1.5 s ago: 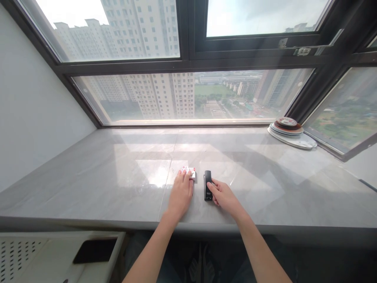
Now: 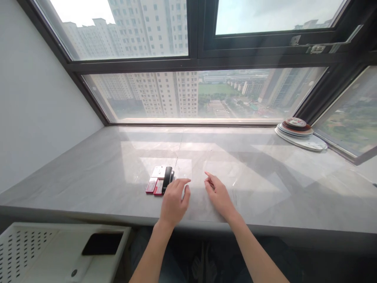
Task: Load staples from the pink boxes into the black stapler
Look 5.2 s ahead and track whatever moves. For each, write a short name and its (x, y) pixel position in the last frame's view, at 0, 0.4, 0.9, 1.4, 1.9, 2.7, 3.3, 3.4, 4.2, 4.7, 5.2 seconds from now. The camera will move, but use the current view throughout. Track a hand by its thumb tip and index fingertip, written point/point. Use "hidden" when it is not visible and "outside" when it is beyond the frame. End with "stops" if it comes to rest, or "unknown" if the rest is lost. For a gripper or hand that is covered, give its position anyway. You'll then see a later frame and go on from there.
black stapler: (167, 179) (167, 179) (167, 179) (167, 179) (167, 179) (167, 179) (167, 179) (167, 179) (207, 176) (221, 175) (220, 175)
pink staple box: (159, 187) (159, 187) (159, 187) (159, 187) (159, 187) (159, 187) (159, 187) (159, 187) (159, 187) (159, 187) (180, 194)
left hand: (184, 188)/(186, 178) (207, 194)/(206, 180) stops
right hand: (207, 183)/(206, 173) (224, 196)/(221, 182) unknown

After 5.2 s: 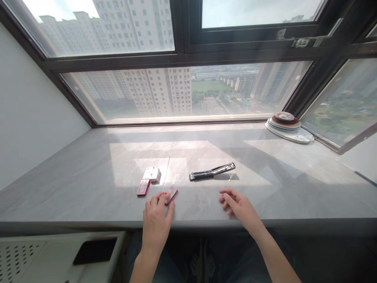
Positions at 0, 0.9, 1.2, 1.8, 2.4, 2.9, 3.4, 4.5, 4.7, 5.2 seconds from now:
pink staple box: (171, 195) (210, 191) (213, 191) (215, 196) (216, 199) (219, 200) (218, 202) (211, 198) (217, 197) (216, 201)
left hand: (171, 203)/(171, 196) (200, 199)/(202, 185) (199, 199)/(202, 187) (202, 200)/(206, 192) (207, 203)/(208, 193) (209, 204)/(210, 195) (209, 208)/(212, 195) (209, 204)/(207, 195) (209, 204)/(207, 192) (197, 187)/(198, 182)
right hand: (225, 194)/(222, 194) (221, 184)/(226, 187) (221, 185)/(228, 194) (222, 190)/(230, 200) (223, 193)/(227, 204) (226, 196)/(229, 206) (225, 197)/(228, 207) (216, 194)/(216, 195) (226, 195)/(223, 190) (213, 203)/(212, 197)

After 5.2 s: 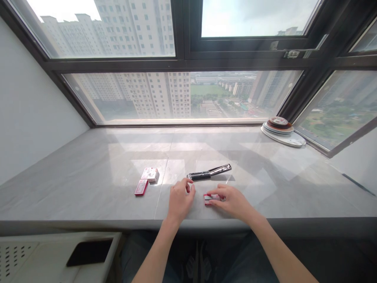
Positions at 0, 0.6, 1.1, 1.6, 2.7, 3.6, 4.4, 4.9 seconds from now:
black stapler: (209, 174) (216, 184) (216, 185) (217, 185) (218, 182) (218, 185) (211, 188) (212, 188)
pink staple box: (212, 199) (210, 200) (210, 200) (210, 200) (208, 199) (195, 193) (203, 196) (203, 196)
pink staple box: (141, 187) (141, 187) (141, 187) (141, 187) (141, 187) (141, 187) (151, 193) (202, 192)
left hand: (194, 186)/(195, 182) (200, 194)/(199, 187) (200, 193)/(199, 187) (200, 192)/(199, 186) (199, 207)/(212, 193) (200, 203)/(197, 188) (154, 197)/(150, 185) (207, 202)/(199, 187)
right hand: (210, 201)/(208, 195) (202, 187)/(201, 189) (205, 187)/(206, 188) (232, 183)/(230, 182) (217, 178)/(215, 178) (220, 181)/(219, 180) (213, 184)/(213, 182) (213, 184)/(213, 182)

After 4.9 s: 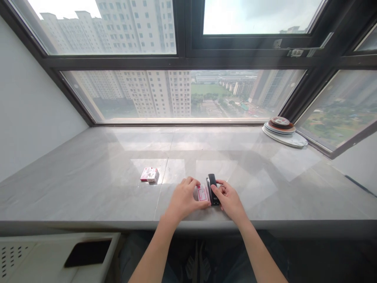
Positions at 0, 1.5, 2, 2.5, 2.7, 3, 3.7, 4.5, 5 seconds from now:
black stapler: (213, 189) (213, 189) (213, 189) (211, 188) (211, 188) (221, 185) (269, 178) stops
pink staple box: (205, 201) (205, 201) (205, 201) (203, 202) (203, 202) (216, 198) (262, 188) stops
pink staple box: (203, 193) hidden (207, 201) (204, 199) (203, 199) (217, 196) (262, 185) stops
pink staple box: (145, 175) (205, 192) (205, 193) (203, 192) (203, 192) (216, 189) (264, 181) stops
small white printed box: (153, 175) (153, 175) (162, 176) (194, 177) (202, 178) (211, 176) (254, 170) stops
left hand: (208, 205)/(200, 189) (210, 205)/(209, 185) (169, 174)/(168, 169) (193, 172)/(194, 175) (199, 174)/(202, 179) (215, 177)/(211, 177) (249, 173)/(246, 166) (192, 191)/(189, 176) (192, 192)/(189, 177)

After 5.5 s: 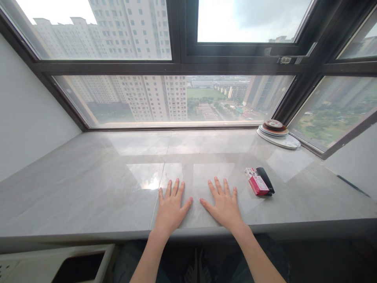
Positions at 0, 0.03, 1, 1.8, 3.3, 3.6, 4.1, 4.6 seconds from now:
black stapler: (266, 181) (266, 181) (266, 181) (266, 181) (205, 186) (202, 186) (209, 192) (208, 193)
pink staple box: (257, 190) (257, 190) (257, 190) (257, 190) (197, 197) (190, 196) (179, 194) (179, 194)
pink staple box: (259, 187) (259, 187) (259, 187) (259, 187) (197, 194) (181, 190) (156, 183) (151, 182)
pink staple box: (260, 183) (260, 183) (260, 183) (260, 183) (197, 188) (184, 188) (154, 180) (139, 195)
small white printed box: (251, 172) (251, 172) (251, 172) (251, 172) (197, 176) (183, 177) stops

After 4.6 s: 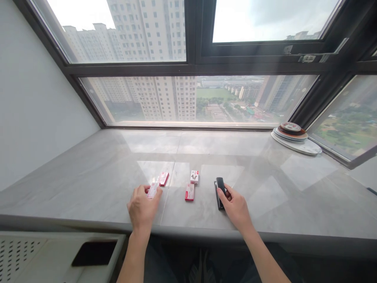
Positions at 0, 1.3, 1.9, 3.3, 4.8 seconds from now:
black stapler: (220, 193) (204, 191) (221, 190) stops
pink staple box: (190, 192) (190, 192) (190, 192) (190, 192) (211, 206)
left hand: (159, 187)/(154, 188) (210, 213)/(211, 194) (204, 212)/(204, 203) (198, 211)/(201, 200) (202, 200)/(202, 206)
right hand: (221, 190)/(220, 187) (202, 190)/(203, 187) (233, 194)/(231, 205) (201, 191)/(200, 193) (221, 203)/(224, 211)

